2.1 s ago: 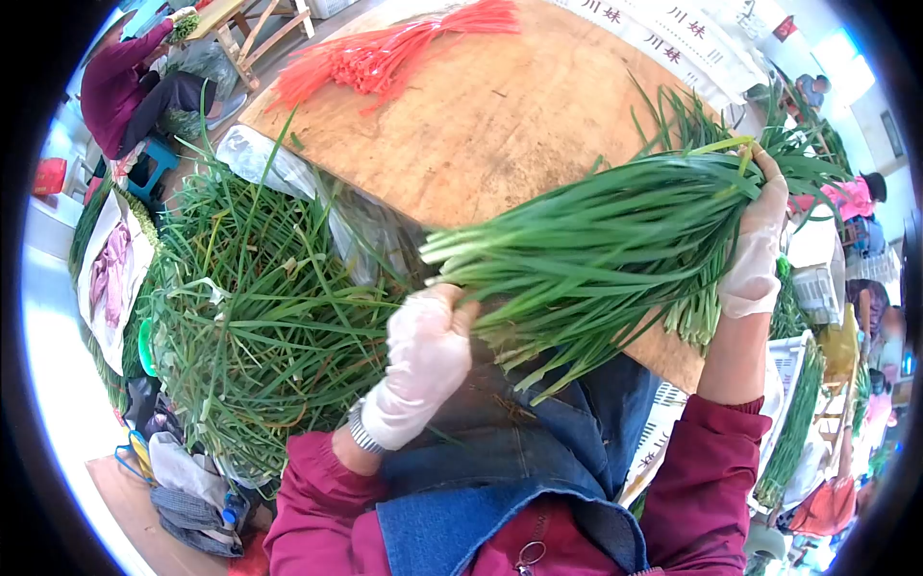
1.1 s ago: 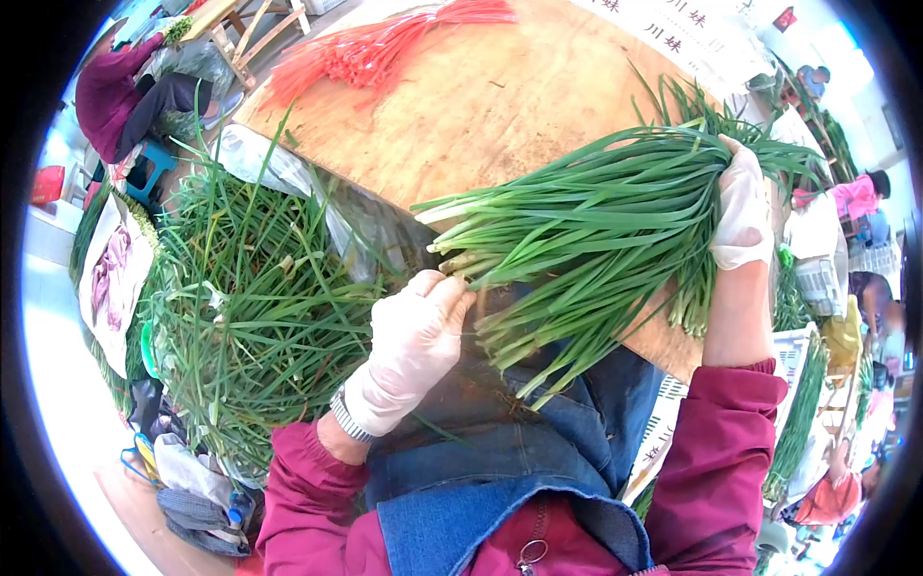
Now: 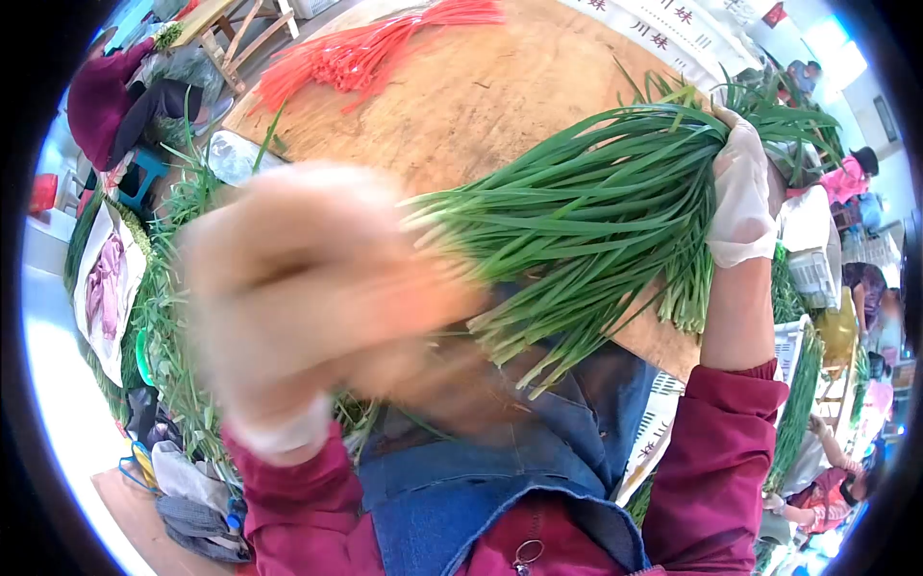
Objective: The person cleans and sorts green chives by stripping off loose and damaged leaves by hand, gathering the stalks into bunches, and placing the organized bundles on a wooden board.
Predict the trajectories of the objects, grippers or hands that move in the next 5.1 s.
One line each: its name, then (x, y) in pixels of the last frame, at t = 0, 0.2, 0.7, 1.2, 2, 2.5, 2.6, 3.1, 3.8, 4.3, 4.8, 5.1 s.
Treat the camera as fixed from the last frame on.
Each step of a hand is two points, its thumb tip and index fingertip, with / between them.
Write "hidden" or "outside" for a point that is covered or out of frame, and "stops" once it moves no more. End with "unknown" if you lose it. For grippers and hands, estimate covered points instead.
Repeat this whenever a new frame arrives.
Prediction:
large bunch of green chives: (594, 209) (579, 212) (583, 204) (587, 203) (596, 203) (571, 185) (569, 188) (555, 205) (492, 119) stops
left hand: (402, 298)/(399, 294) (267, 301)/(256, 297) (465, 286)/(454, 279) (467, 276)/(456, 275) (488, 281)/(475, 269) (430, 266)/(426, 253) (417, 268)/(413, 255) (275, 372)/(263, 349) (403, 227)/(391, 191) (577, 318)/(562, 312) (598, 275)/(594, 284) (273, 239)/(291, 220)
right hand: (718, 124)/(698, 113) (720, 124)/(703, 112) (722, 123)/(704, 114) (724, 114)/(709, 116) (735, 109)/(707, 105) (721, 101)/(693, 89) (715, 112)/(696, 97) (692, 138)/(688, 120) (676, 73)/(681, 70) (590, 274)/(620, 260) (566, 331)/(594, 299) (617, 343)/(607, 323)

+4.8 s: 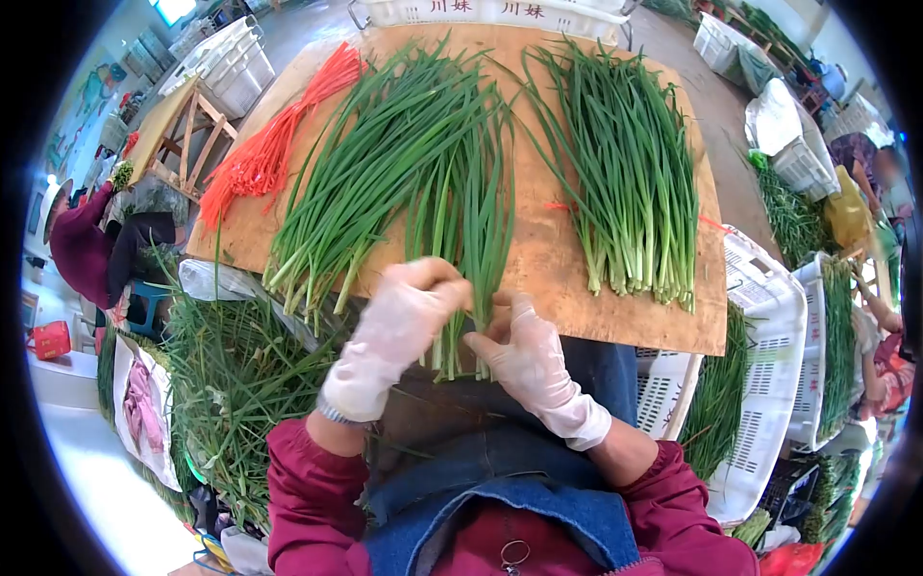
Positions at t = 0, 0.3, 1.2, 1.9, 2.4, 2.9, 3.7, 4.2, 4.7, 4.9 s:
small bunch of green chives: hidden (512, 243) (513, 269) (535, 258) (504, 248) (496, 260) (494, 267) (512, 265) (483, 280) (476, 281)
left hand: (450, 286)/(455, 294) (212, 340)/(219, 324) (488, 376)/(487, 374) (405, 369)/(412, 357) (439, 380)/(427, 377) (472, 374)/(465, 363) (446, 373)/(452, 371) (437, 383)/(434, 374) (455, 404)/(447, 398) (459, 406)/(449, 398)
right hand: (470, 341)/(500, 300) (519, 339)/(514, 320) (490, 332)/(495, 342) (532, 320)/(518, 329) (486, 325)/(491, 321) (488, 328)/(486, 318) (482, 330)/(483, 327) (507, 312)/(488, 312) (455, 351)/(461, 350) (460, 344)/(458, 344)

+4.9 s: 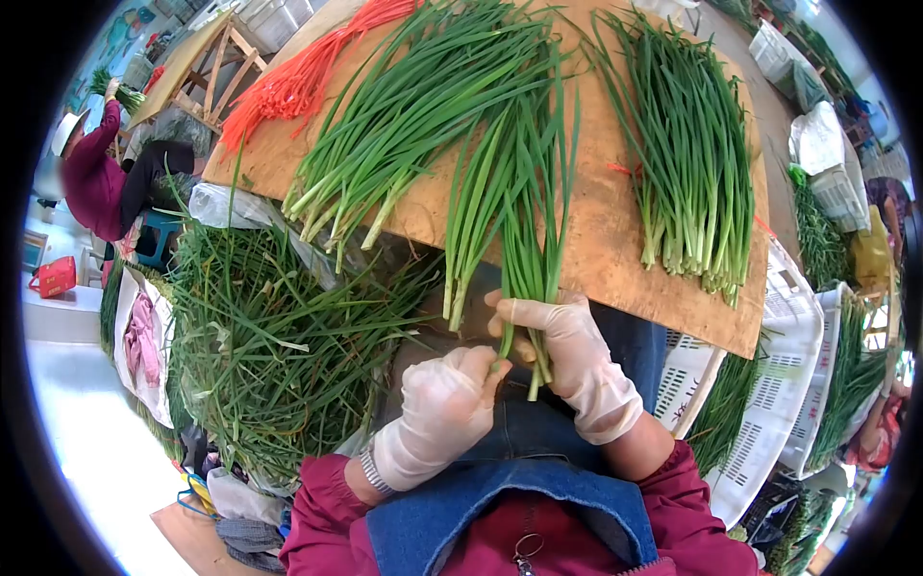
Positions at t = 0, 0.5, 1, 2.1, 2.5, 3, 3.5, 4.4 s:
small bunch of green chives: (534, 230) (566, 219) (551, 212) (555, 192) (548, 193) (588, 170) (557, 152) (559, 147)
left hand: (494, 369)/(485, 359) (479, 301)/(456, 293) (510, 314)/(509, 312) (481, 311)/(476, 291) (504, 309)/(502, 310) (280, 335)/(284, 346) (379, 198)/(375, 193) (367, 244)/(353, 229)
right hand: (507, 299)/(502, 299) (547, 277)/(528, 276) (514, 270)/(503, 284) (526, 269)/(530, 282) (510, 287)/(516, 300) (575, 245)/(552, 225) (554, 240)/(516, 229) (553, 232)/(515, 219)

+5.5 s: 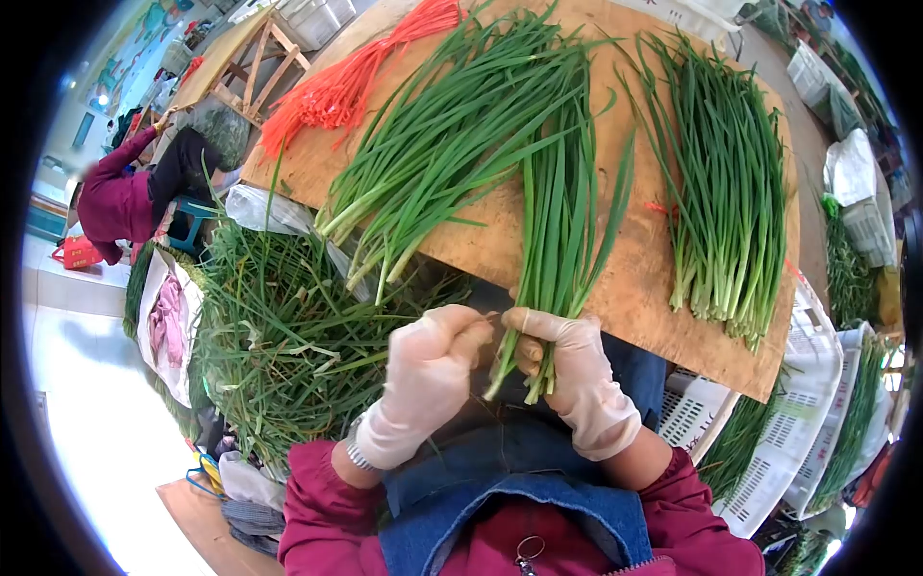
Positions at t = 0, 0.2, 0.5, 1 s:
small bunch of green chives: (560, 230) (569, 233) (561, 232) (605, 228)
left hand: (478, 324)/(482, 332) (310, 341)/(310, 338) (457, 364)/(454, 348) (273, 367)/(265, 362)
right hand: (516, 308)/(516, 318) (530, 306)/(518, 314) (522, 310)/(507, 314) (565, 299)/(551, 283)

